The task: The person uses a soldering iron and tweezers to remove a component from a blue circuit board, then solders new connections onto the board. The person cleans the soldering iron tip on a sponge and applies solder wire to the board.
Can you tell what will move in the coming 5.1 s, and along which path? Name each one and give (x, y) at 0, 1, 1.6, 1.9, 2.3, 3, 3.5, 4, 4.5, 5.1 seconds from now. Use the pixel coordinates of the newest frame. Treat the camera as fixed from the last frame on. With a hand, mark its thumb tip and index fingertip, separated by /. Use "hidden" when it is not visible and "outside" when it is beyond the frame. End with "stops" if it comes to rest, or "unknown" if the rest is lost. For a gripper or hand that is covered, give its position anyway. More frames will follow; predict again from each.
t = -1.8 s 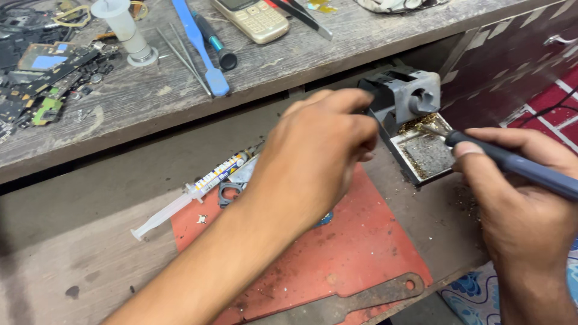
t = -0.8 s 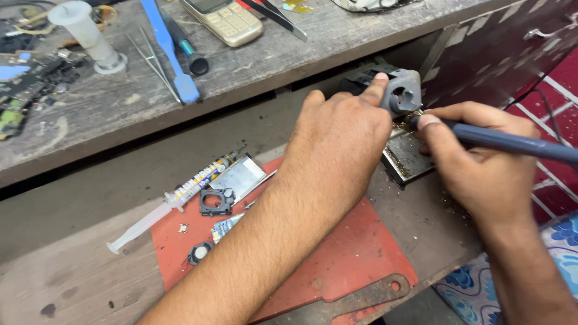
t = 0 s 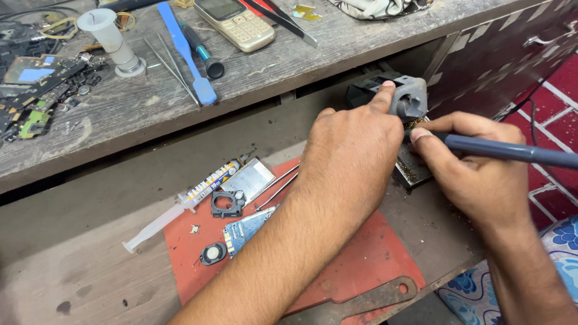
blue soldering iron: (488, 148) (461, 216) (463, 226) (463, 228) (460, 187) (389, 181) (498, 209) (492, 189) stops
white solder wire spool: (115, 44) (115, 44) (113, 39) (232, 92) (366, 159) (336, 158) (345, 161) stops
left hand: (368, 152)/(375, 137) (332, 127)/(333, 124) (121, 29)/(112, 19) (226, 96)/(223, 87) (357, 184)/(359, 173) (316, 181)/(318, 175) (315, 199)/(331, 183) (312, 194)/(333, 177) stops
right hand: (419, 134)/(419, 127) (417, 176)/(408, 157) (410, 177)/(397, 159) (403, 176)/(394, 156) (388, 163)/(396, 121) (341, 181)/(351, 125) (444, 169)/(441, 136) (444, 175)/(436, 175) (437, 174)/(431, 176) (436, 174)/(429, 175)

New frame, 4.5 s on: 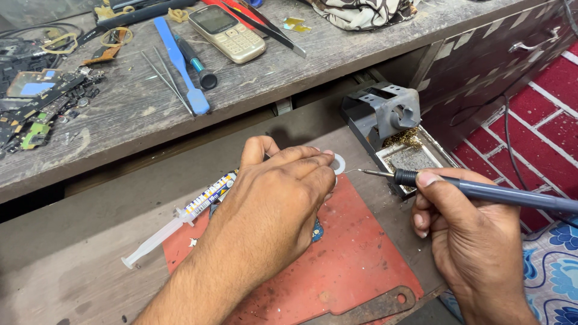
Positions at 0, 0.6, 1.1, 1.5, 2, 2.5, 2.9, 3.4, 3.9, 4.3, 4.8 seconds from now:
blue soldering iron: (480, 190) (481, 191) (481, 191) (493, 198) (461, 232) (442, 241) (438, 243) (437, 245) (436, 247) (439, 249) (423, 253)
blue circuit board: (317, 231) (317, 231) (317, 231) (317, 231) (299, 233) (302, 234) (303, 234) (306, 234) (308, 235) (308, 235) (272, 239)
left hand: (308, 197)/(326, 180) (307, 197)/(325, 183) (308, 198)/(323, 184) (312, 191)/(325, 178) (301, 230)/(300, 221) (295, 236)/(307, 226) (303, 231)/(305, 223) (304, 231)/(309, 221) (304, 231)/(311, 225) (307, 236)/(312, 227) (331, 260)/(335, 247)
right hand: (428, 177)/(422, 179) (427, 177)/(420, 177) (427, 178)/(421, 179) (457, 181)/(446, 175) (409, 220)/(404, 205) (386, 237)/(388, 220) (384, 240)/(382, 220) (383, 243)/(381, 221) (383, 244)/(380, 223) (386, 242)/(380, 216) (361, 247)/(361, 224)

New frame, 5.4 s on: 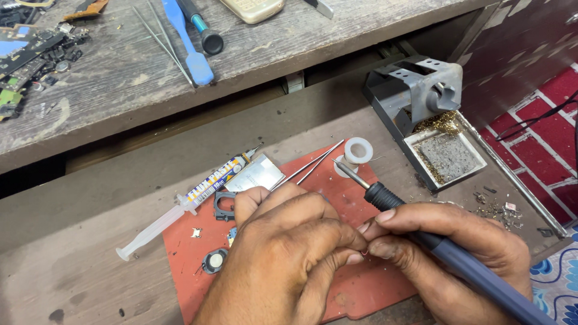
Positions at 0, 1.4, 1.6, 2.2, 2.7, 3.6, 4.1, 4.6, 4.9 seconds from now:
blue soldering iron: (453, 256) (461, 263) (462, 266) (461, 273) (458, 275) (466, 270) (468, 265) stops
blue circuit board: (233, 236) (325, 229) stops
left hand: (350, 262)/(356, 254) (301, 230)/(327, 228) (302, 232)/(327, 227) (303, 230)/(325, 227) (304, 229)/(324, 227) (301, 229)/(323, 228) (309, 222)/(323, 222) (305, 227)/(327, 218) (301, 224)/(325, 220)
right hand: (381, 243)/(383, 220) (403, 246)/(404, 212) (404, 249)/(407, 215) (398, 259)/(398, 231) (395, 260)/(394, 234) (403, 251)/(402, 228) (408, 253)/(404, 224) stops

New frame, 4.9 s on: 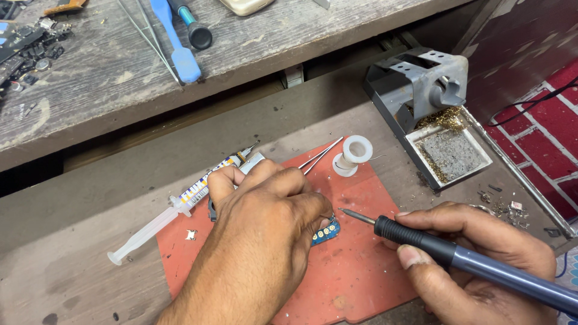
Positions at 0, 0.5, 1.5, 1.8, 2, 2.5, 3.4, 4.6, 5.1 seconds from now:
blue circuit board: (322, 231) (327, 231) (331, 230) (332, 230) (331, 230) (330, 230) (329, 230) (323, 228) (318, 217)
left hand: (301, 224)/(325, 220) (306, 230)/(323, 224) (309, 233)/(323, 225) (309, 232)/(324, 223) (307, 231)/(323, 223) (304, 231)/(324, 223) (301, 232)/(321, 226) (303, 222)/(325, 216) (321, 236)/(318, 217)
right hand: (411, 255)/(406, 222) (412, 257)/(405, 228) (405, 260)/(399, 230) (405, 258)/(402, 227) (403, 259)/(399, 229) (403, 258)/(397, 231) (406, 255)/(406, 225) (408, 240)/(401, 217) (407, 240)/(399, 216)

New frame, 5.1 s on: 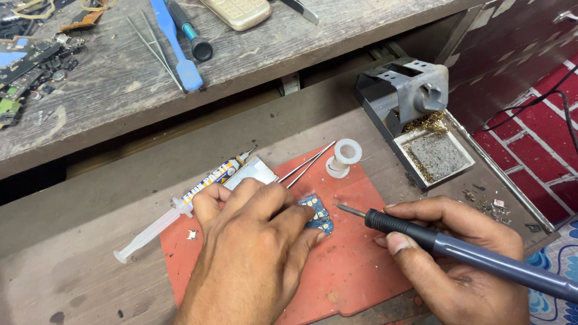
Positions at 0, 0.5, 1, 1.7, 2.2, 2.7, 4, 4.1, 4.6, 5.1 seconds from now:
blue circuit board: (312, 217) (316, 212) (317, 210) (318, 210) (320, 211) (294, 234) stops
black tweezers with silver ends: (304, 166) (304, 166) (304, 166) (304, 166) (304, 166) (305, 166) (266, 183) (267, 184) (272, 186) (274, 191)
left hand: (315, 235)/(313, 217) (308, 242)/(317, 226) (304, 248)/(317, 224) (313, 252)/(317, 225) (316, 254)/(324, 228) (284, 188)/(285, 177) (296, 204)/(289, 198) (297, 204)/(289, 198) (304, 206)/(292, 201) (306, 207)/(296, 201)

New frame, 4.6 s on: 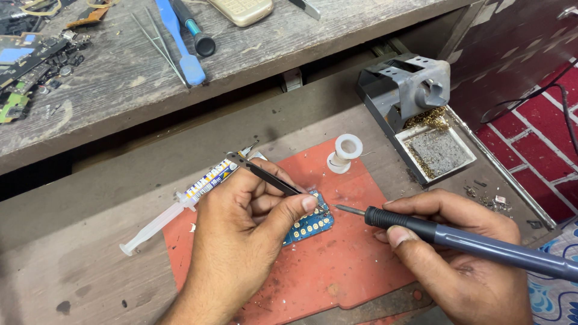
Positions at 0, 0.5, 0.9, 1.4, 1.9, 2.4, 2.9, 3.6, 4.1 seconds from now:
blue soldering iron: (457, 240) (454, 244) (456, 241) (458, 233) (458, 226) (522, 222) (534, 212) (509, 237) (451, 226)
blue circuit board: (296, 227) (296, 227) (296, 227) (296, 227) (296, 227) (317, 214) (255, 185) (282, 212) (280, 211)
black tweezers with silver ends: (274, 181) (276, 186) (276, 186) (226, 158) (227, 172) (330, 189) (245, 150) (249, 227) (250, 222)
left hand: (306, 202)/(294, 197) (308, 203)/(298, 197) (307, 203)/(297, 199) (270, 181)/(258, 166) (235, 197)/(238, 180) (325, 233)/(324, 185) (240, 165)/(219, 147) (264, 242)/(254, 212) (266, 239)/(248, 204)
right hand: (398, 233)/(388, 215) (393, 241)/(384, 218) (395, 235)/(386, 212) (401, 229)/(393, 205) (401, 223)/(393, 196) (474, 204)/(465, 175) (520, 213)/(498, 192) (453, 218)/(444, 188) (395, 218)/(386, 198)

